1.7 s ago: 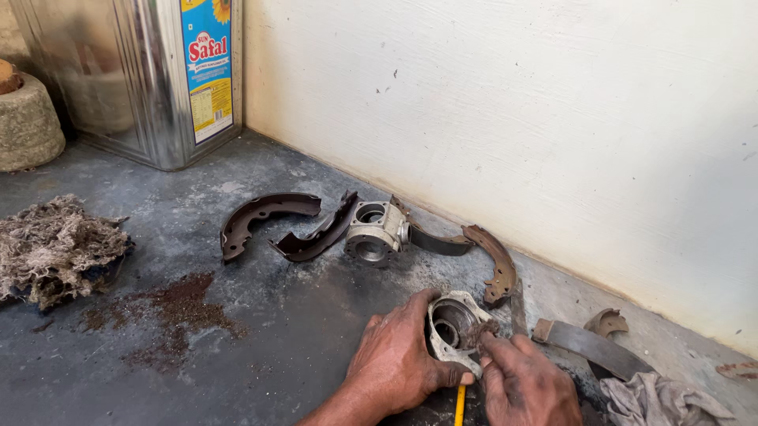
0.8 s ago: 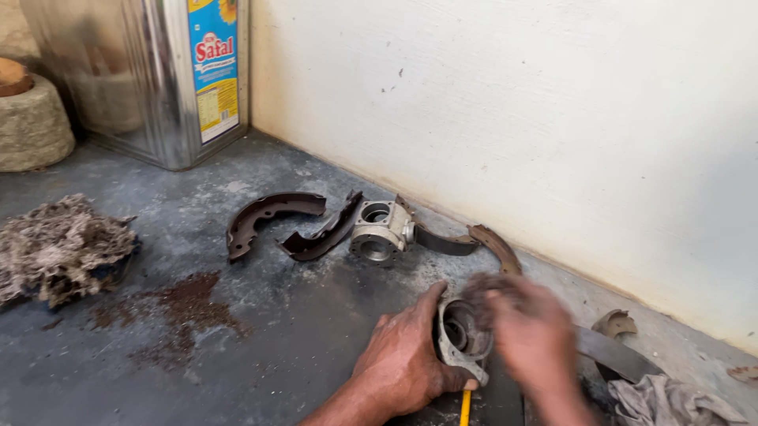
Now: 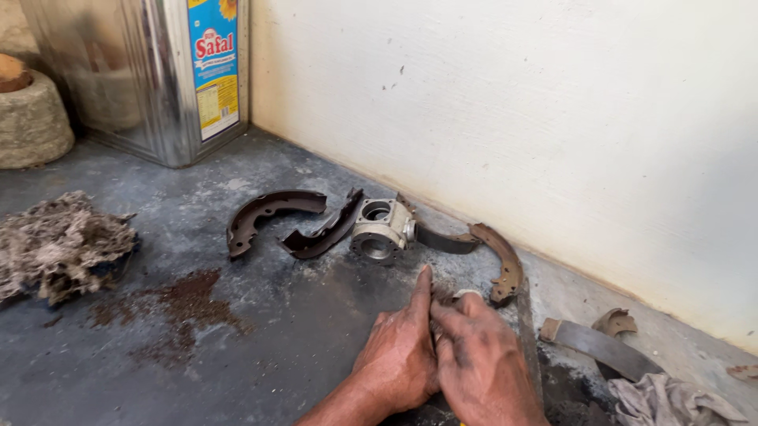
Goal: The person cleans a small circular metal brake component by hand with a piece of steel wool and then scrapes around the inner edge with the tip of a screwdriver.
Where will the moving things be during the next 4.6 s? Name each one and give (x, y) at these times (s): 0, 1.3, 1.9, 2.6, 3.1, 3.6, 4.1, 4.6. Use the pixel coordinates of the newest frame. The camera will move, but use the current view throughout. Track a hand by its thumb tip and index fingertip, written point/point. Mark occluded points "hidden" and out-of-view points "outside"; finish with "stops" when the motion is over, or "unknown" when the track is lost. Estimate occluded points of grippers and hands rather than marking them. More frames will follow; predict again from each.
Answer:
round flanged metal brake cover: (462, 310) (457, 317) (462, 332) stops
brown steel wool wad: (442, 293) hidden (500, 325) (550, 351) (539, 346) (531, 347) (519, 346) (507, 326)
left hand: (445, 350)/(416, 267) (453, 369)/(424, 270) (468, 387)/(441, 286) (464, 382)/(437, 289) (469, 380)/(441, 286) (474, 382)/(446, 288) (467, 383)/(452, 279) (458, 375)/(457, 282)
right hand: (444, 347)/(433, 309) (460, 356)/(437, 323) (530, 344)/(506, 324) (561, 369)/(534, 341) (568, 363)/(558, 336) (533, 342)/(538, 345) (526, 341)/(530, 337) (512, 335)/(513, 326)

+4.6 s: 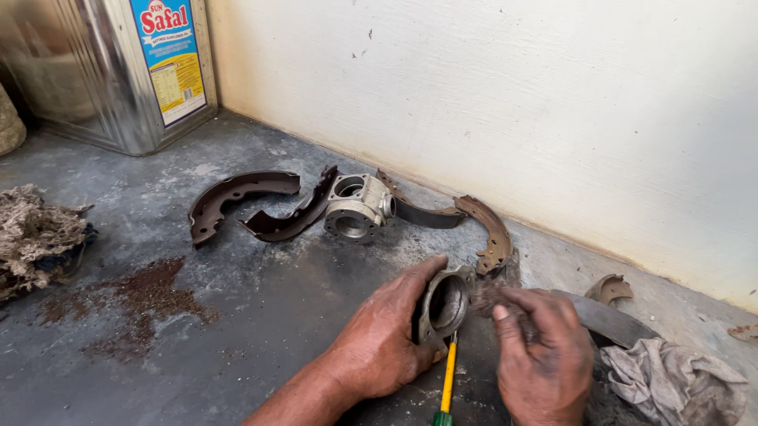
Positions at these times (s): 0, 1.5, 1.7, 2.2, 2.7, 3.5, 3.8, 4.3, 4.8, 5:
round flanged metal brake cover: (443, 306) (442, 303) (442, 300) (445, 307) (443, 305) (444, 300) (441, 285) (445, 289) (437, 306) (428, 307)
brown steel wool wad: (495, 299) (460, 306) (457, 314) (501, 320) (453, 314) (447, 319) (501, 336) (510, 345) (627, 361) (531, 352)
green and yellow screwdriver: (447, 398) (447, 398) (447, 398) (447, 398) (447, 398) (447, 398) (447, 398) (487, 377) (533, 339) (474, 314)
left hand: (441, 356)/(437, 255) (439, 342)/(438, 257) (437, 343)/(437, 256) (437, 347)/(441, 262) (444, 349)/(442, 258) (434, 343)/(441, 251) (436, 329)/(420, 240) (431, 291)/(424, 258) (419, 269)/(432, 265) (414, 268)/(433, 262)
right hand: (500, 309)/(501, 299) (470, 333)/(460, 302) (465, 323)/(466, 328) (520, 286)/(504, 287) (466, 338)/(447, 330) (469, 343)/(456, 330) (523, 356)/(503, 339) (487, 389)/(485, 370) (616, 354)/(628, 320) (515, 343)/(516, 327)

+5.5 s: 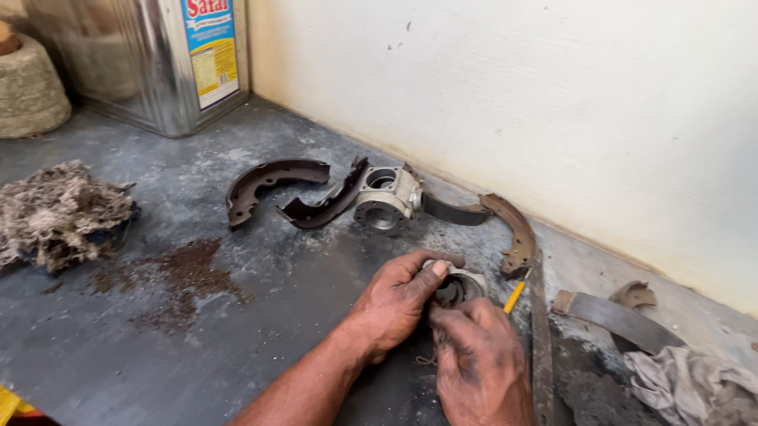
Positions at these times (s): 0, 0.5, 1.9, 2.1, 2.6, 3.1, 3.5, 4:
round flanged metal brake cover: (456, 296) (452, 304) (450, 297) (456, 304) (458, 280) (444, 285) (448, 299) (456, 295)
brown steel wool wad: (445, 305) (501, 294) (449, 317) (479, 314) (492, 309) (517, 368) (563, 334) (435, 345)
green and yellow screwdriver: (510, 304) (510, 304) (510, 304) (510, 304) (510, 304) (531, 331) (555, 317) (535, 336)
left hand: (445, 264)/(457, 267) (441, 267)/(452, 270) (435, 265)/(441, 265) (441, 268)/(439, 280) (442, 254)/(433, 240) (435, 261)/(436, 250) (446, 268)/(447, 263) (452, 273)/(452, 267)
right hand: (441, 333)/(435, 309) (511, 324)/(491, 305) (467, 352)/(437, 317) (502, 328)/(484, 310) (487, 289)/(489, 288) (528, 362)/(521, 344) (571, 316)/(575, 293) (439, 321)/(444, 303)

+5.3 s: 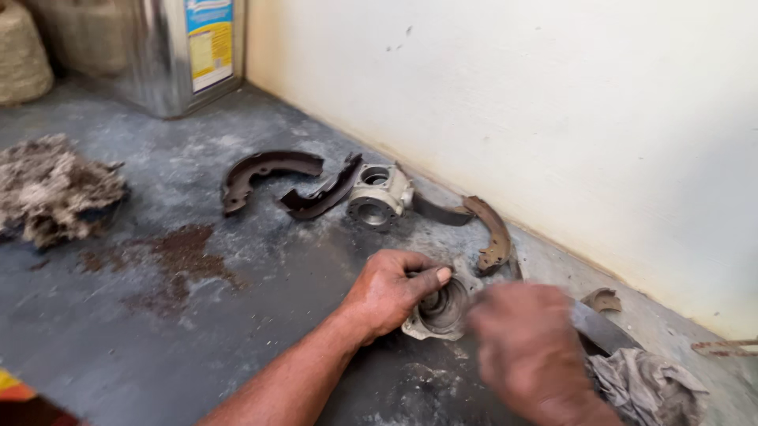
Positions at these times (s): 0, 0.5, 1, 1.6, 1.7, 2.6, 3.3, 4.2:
round flanged metal brake cover: (442, 304) (447, 299) (445, 298) (445, 300) (446, 299) (445, 290) stops
brown steel wool wad: (480, 310) (482, 335) (537, 329) hidden hidden (480, 329) (425, 321) (431, 318)
left hand: (448, 273)/(446, 271) (453, 266)/(445, 249) (451, 258)/(450, 265) (459, 267)/(450, 272) (460, 271)/(452, 272) (443, 251)/(444, 253) (446, 253)/(445, 258) (450, 252)/(449, 254)
right hand: (481, 323)/(466, 321) (475, 296)/(478, 296) (519, 321)/(526, 306) (426, 344)/(424, 321) (434, 355)/(423, 327) (465, 298)/(482, 294) (421, 324)/(422, 303) (454, 348)/(426, 318)

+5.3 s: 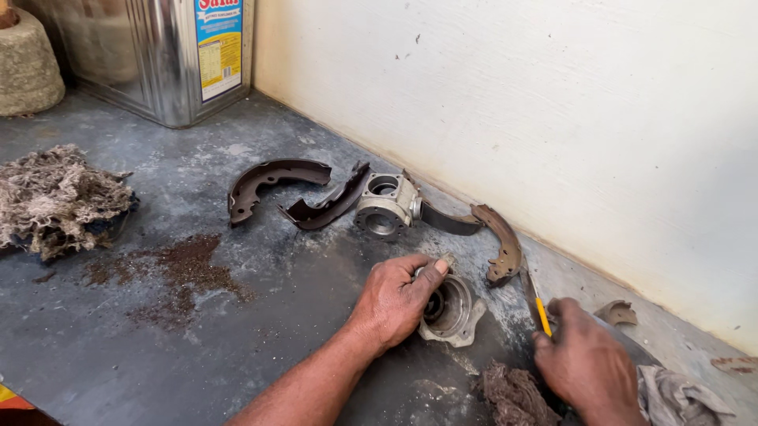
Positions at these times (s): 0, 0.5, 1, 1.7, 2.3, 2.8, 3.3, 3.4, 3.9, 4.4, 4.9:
green and yellow screwdriver: (547, 331) (567, 317) (615, 318) (555, 314) (571, 313) (556, 304) (570, 302) (560, 301) (567, 305) (597, 313) (573, 315)
left hand: (444, 264)/(437, 272) (452, 263)/(444, 266) (451, 264)/(444, 268) (457, 269)/(450, 274) (459, 272)/(453, 272) (459, 270)/(451, 275) (456, 275)/(448, 281) (460, 277)/(453, 283) (457, 275)/(451, 278) (457, 276)/(453, 283) (456, 271)/(448, 273)
right hand: (533, 338)/(552, 317) (570, 335)/(561, 328) (614, 314)/(600, 311) (531, 304)/(532, 305) (530, 301)/(548, 298) (487, 323)/(495, 300) (492, 320)/(498, 308) (485, 322)/(490, 313) (485, 322)/(494, 313) (506, 316)/(514, 307) (497, 319)/(506, 312)

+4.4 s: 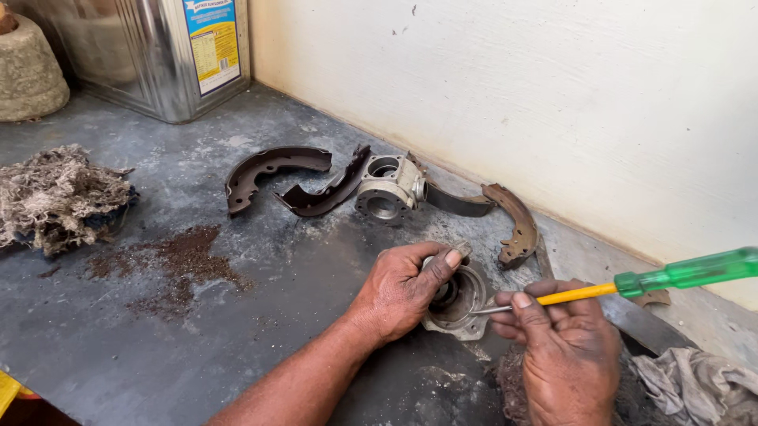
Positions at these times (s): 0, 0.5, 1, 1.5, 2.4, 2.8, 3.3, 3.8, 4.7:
green and yellow screwdriver: (616, 288) (588, 290) (587, 291) (588, 299) (602, 314) (594, 325) (607, 316) (600, 313) (599, 322)
left hand: (457, 255)/(456, 264) (456, 250)/(451, 254) (457, 251)/(452, 256) (451, 247)/(443, 258) (449, 246)/(437, 268) (448, 246)/(434, 268) (453, 248)/(444, 268) (450, 254)/(433, 276) (452, 249)/(439, 266)
right hand: (516, 296)/(525, 287) (506, 300)/(516, 292) (503, 296)/(516, 289) (503, 295)/(512, 289) (513, 299)/(514, 296) (507, 302)/(510, 298) (516, 299)/(516, 297) (509, 306)/(510, 306) (504, 312)/(507, 308)

